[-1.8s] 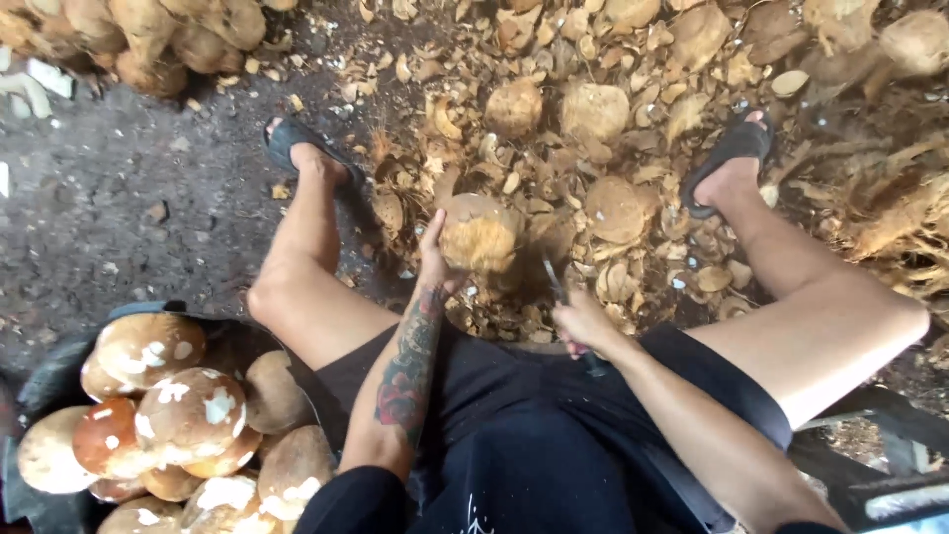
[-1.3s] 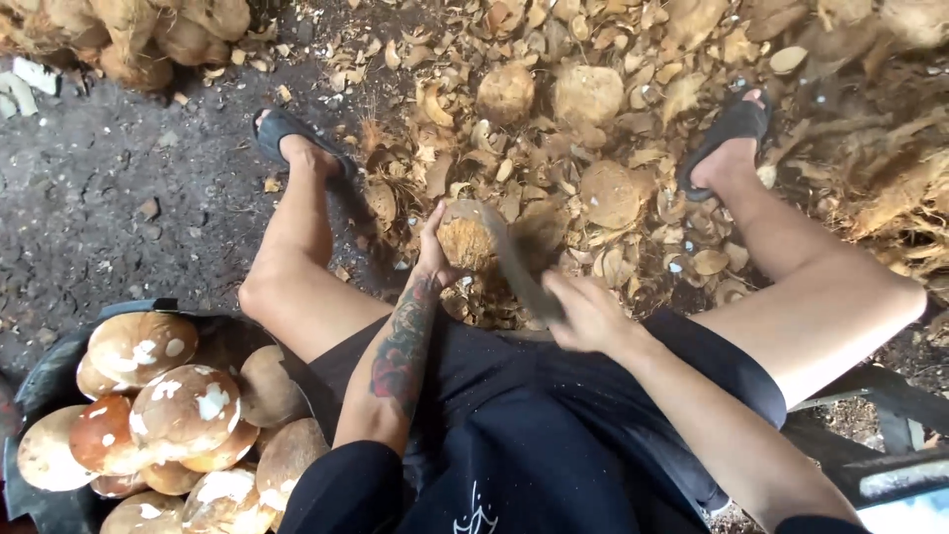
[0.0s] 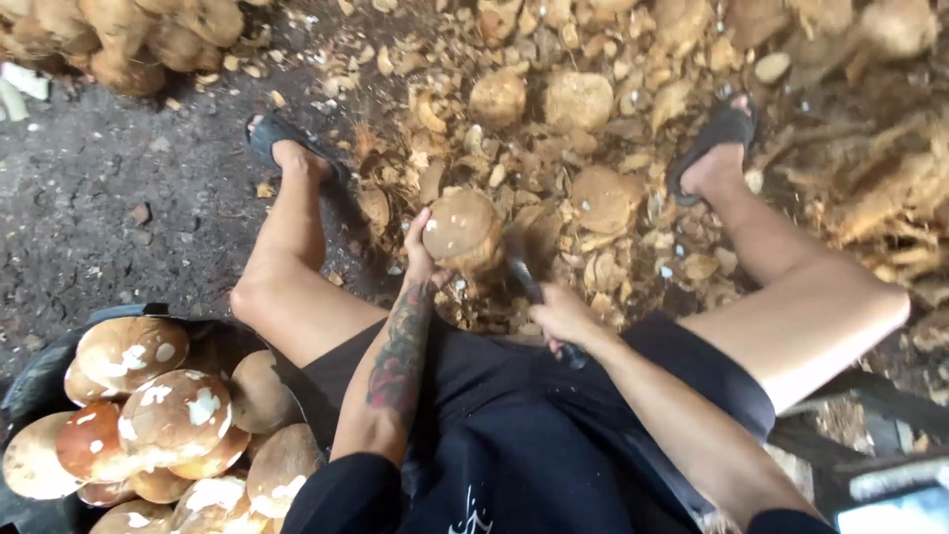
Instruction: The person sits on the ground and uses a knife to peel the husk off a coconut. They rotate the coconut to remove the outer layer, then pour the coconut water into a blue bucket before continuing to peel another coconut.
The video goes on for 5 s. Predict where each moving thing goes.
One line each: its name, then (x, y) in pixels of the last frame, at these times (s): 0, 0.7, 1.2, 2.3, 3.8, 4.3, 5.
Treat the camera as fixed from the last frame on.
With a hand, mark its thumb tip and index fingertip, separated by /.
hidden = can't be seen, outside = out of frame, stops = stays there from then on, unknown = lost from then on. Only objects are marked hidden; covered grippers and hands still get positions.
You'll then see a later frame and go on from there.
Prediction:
curved knife with dark handle: (529, 288) (540, 290) (524, 272) (550, 292) (647, 226) (553, 268) (624, 297)
left hand: (422, 201)/(445, 203) (412, 196)/(437, 195) (436, 201)/(453, 202) (429, 203)/(453, 203) (422, 211)/(444, 205) (398, 200)/(435, 192) (419, 204)/(454, 206)
right hand: (534, 311)/(539, 298) (543, 312)/(541, 320) (531, 301)/(528, 312) (537, 315)/(543, 332) (542, 299)/(548, 306) (539, 308)/(546, 288) (548, 310)/(556, 318)

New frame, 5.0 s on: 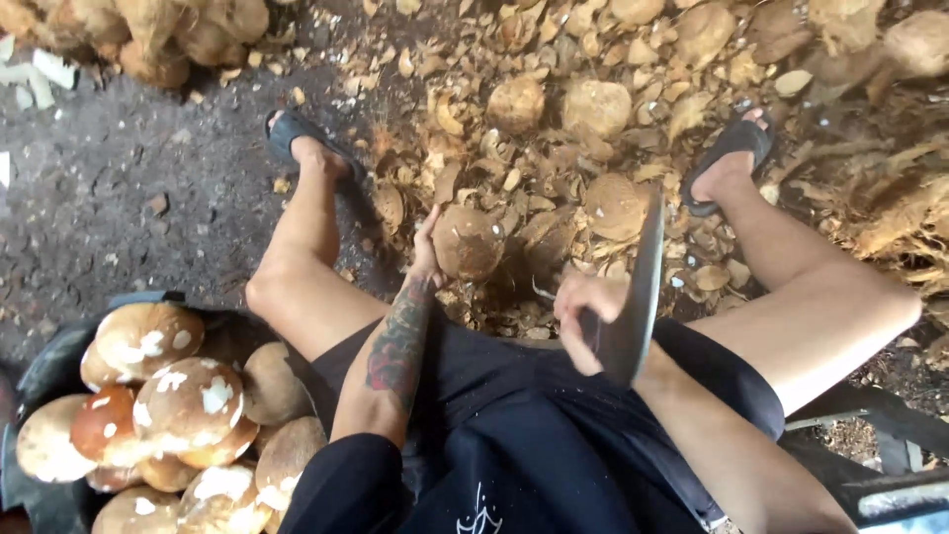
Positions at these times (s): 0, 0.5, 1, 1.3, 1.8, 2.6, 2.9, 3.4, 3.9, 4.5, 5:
brown coconut: (467, 243) (480, 241) (473, 227) (470, 223) (477, 238) (469, 223) (464, 217) (461, 218) (459, 217) (474, 240) (469, 231)
curved knife with dark handle: (638, 304) (630, 228) (568, 278) (539, 265) (685, 322) (571, 301) (689, 308) (589, 254) (580, 255) (572, 282) (554, 260)
left hand: (435, 201)/(469, 205) (450, 206)/(476, 210) (434, 202)/(469, 196) (429, 207)/(458, 205) (441, 211)/(470, 209) (426, 204)/(455, 203) (424, 196)/(456, 196) (415, 192)/(445, 193) (417, 198)/(453, 193) (433, 203)/(467, 202) (430, 195)/(468, 198)
right hand: (560, 313)/(568, 321) (575, 286)/(582, 298) (557, 306)/(563, 320) (544, 313)/(545, 313) (561, 330)/(584, 334) (555, 304)/(566, 341) (584, 318)/(586, 322) (549, 307)/(553, 316) stops

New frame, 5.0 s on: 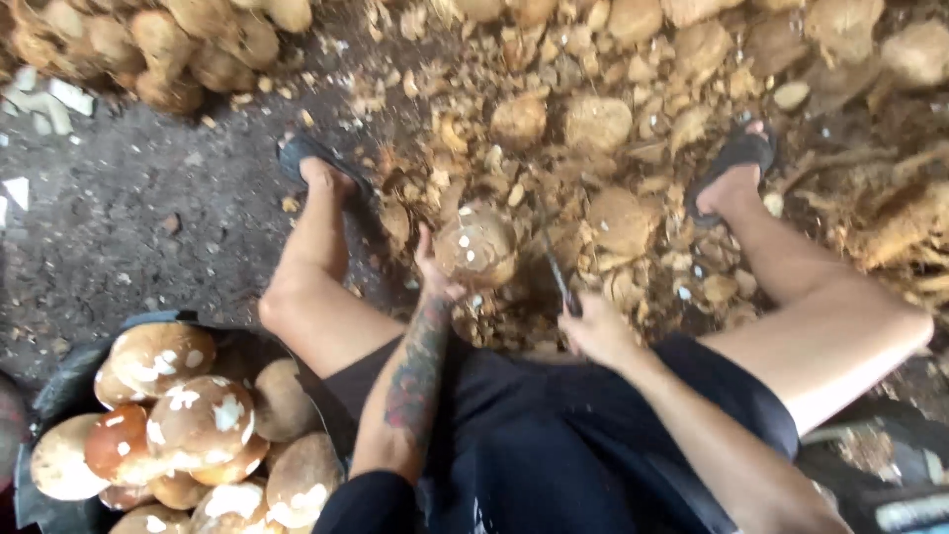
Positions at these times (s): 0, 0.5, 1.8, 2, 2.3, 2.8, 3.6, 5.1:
brown coconut: (474, 246) (482, 243) (230, 297) outside outside outside outside outside
curved knife with dark handle: (559, 274) (563, 313) (409, 256) (285, 442) outside outside outside outside
left hand: (436, 211)/(473, 214) (448, 222)/(474, 219) (228, 350)/(177, 281) outside outside outside outside outside
right hand: (561, 320)/(565, 330) (558, 335)/(560, 338) (510, 357)/(500, 355) (449, 512)/(437, 492) outside outside outside outside

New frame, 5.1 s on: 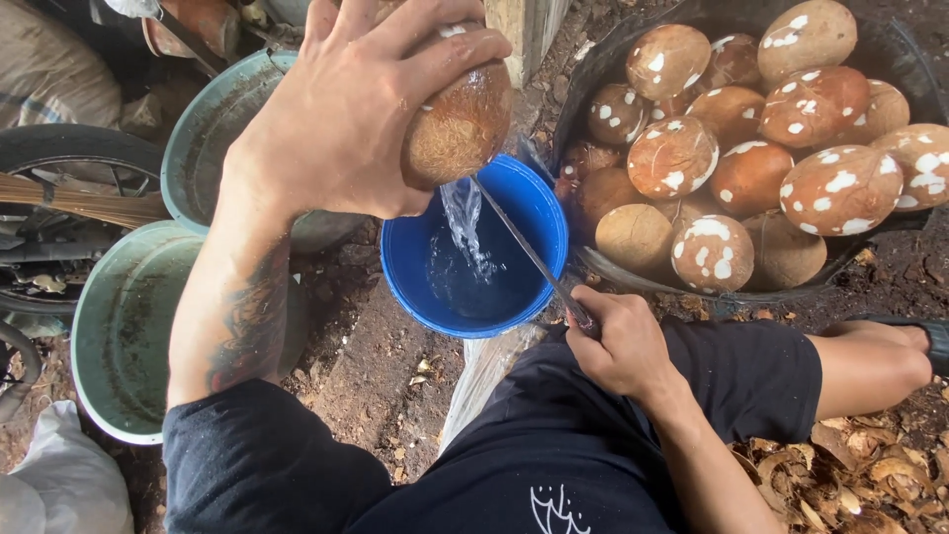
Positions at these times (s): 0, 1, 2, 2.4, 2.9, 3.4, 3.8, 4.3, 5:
brown coconut: (449, 107) (453, 106) (623, 29) outside (884, 515) (808, 474) (802, 464) (825, 472) (845, 481)
curved knife with dark handle: (537, 264) (535, 261) (724, 234) outside (745, 527) (715, 508) (706, 496) outside outside
left hand: (429, 195)/(499, 49) (432, 193)/(502, 47) (624, 76)/outside outside outside/(898, 510) (880, 504)/(814, 452) (883, 492)/(812, 453) (893, 471)/(842, 478) (919, 488)/(850, 481)
right hand: (576, 322)/(588, 332) (570, 320)/(586, 333) (672, 336)/(672, 341) (928, 515)/outside outside (668, 515)/(668, 515) (662, 508)/(658, 512) outside outside

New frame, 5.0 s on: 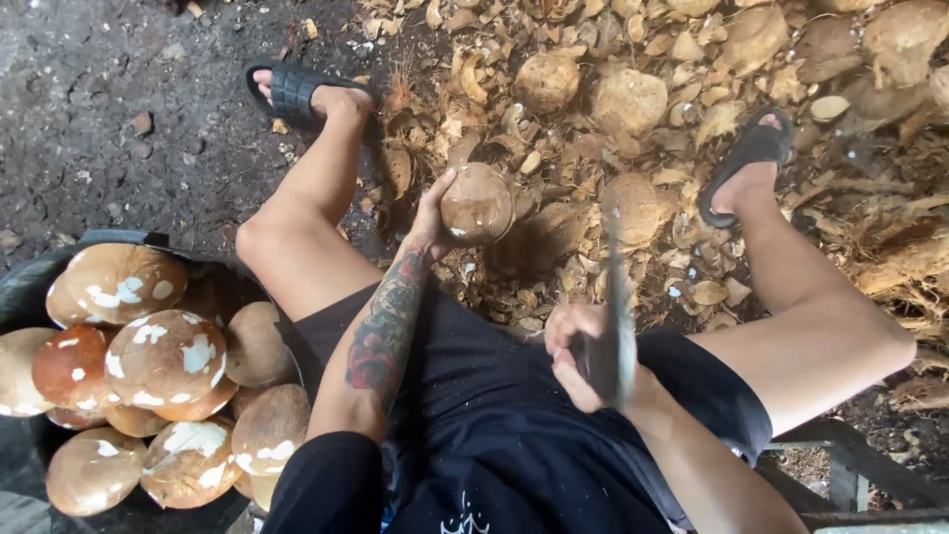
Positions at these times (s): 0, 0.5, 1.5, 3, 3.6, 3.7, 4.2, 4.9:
brown coconut: (476, 205) (474, 187) (479, 211) (478, 220) (488, 229) (485, 226) (483, 213) (478, 214)
curved knife with dark handle: (617, 319) (614, 254) (522, 261) (667, 264) (657, 273) (710, 411) (661, 331) (686, 371)
left hand: (456, 170)/(479, 181) (432, 163)/(478, 166) (451, 185)/(478, 186) (450, 194)/(473, 194) (466, 195)/(489, 202) (456, 193)/(484, 205) (450, 183)/(482, 193) (449, 189)/(476, 195)
right hand: (552, 350)/(558, 355) (559, 321)/(564, 329) (540, 311)/(543, 296) (578, 313)/(581, 318) (580, 328)/(585, 342) (578, 332)/(581, 343) (576, 329)/(584, 332) (568, 334)/(571, 344)

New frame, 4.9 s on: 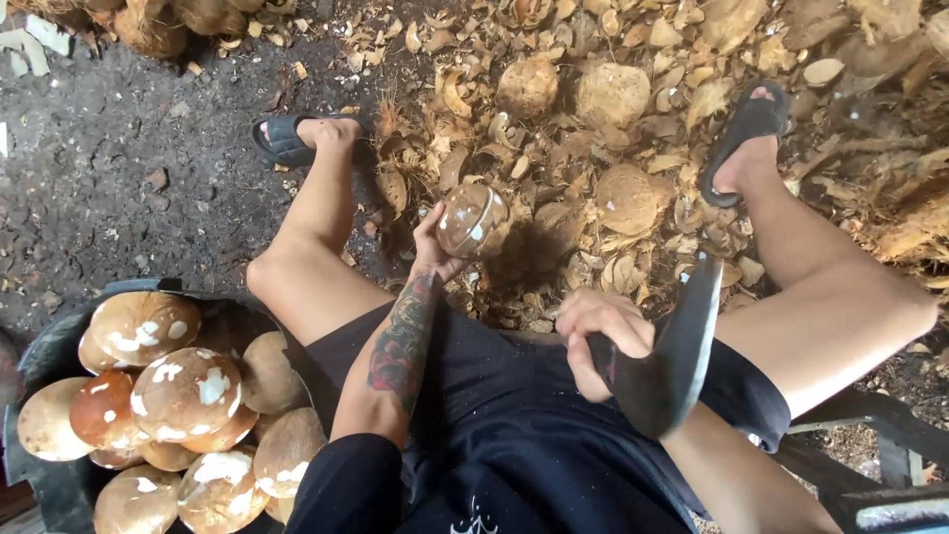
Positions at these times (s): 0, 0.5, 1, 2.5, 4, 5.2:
brown coconut: (472, 223) (472, 224) (472, 226) (470, 221) (475, 229) (482, 239)
curved knife with dark handle: (679, 356) (592, 270) (604, 268) (525, 279) (539, 251) (579, 198)
left hand: (439, 201)/(468, 205) (434, 200)/(478, 203) (431, 182)/(472, 207) (428, 193)/(464, 193) (459, 188)/(474, 202) (452, 205)/(482, 213)
right hand: (559, 331)/(562, 340) (561, 315)/(565, 333) (569, 317)/(567, 322) (528, 326)/(531, 329) (554, 297)/(554, 292) (573, 242)/(572, 239)

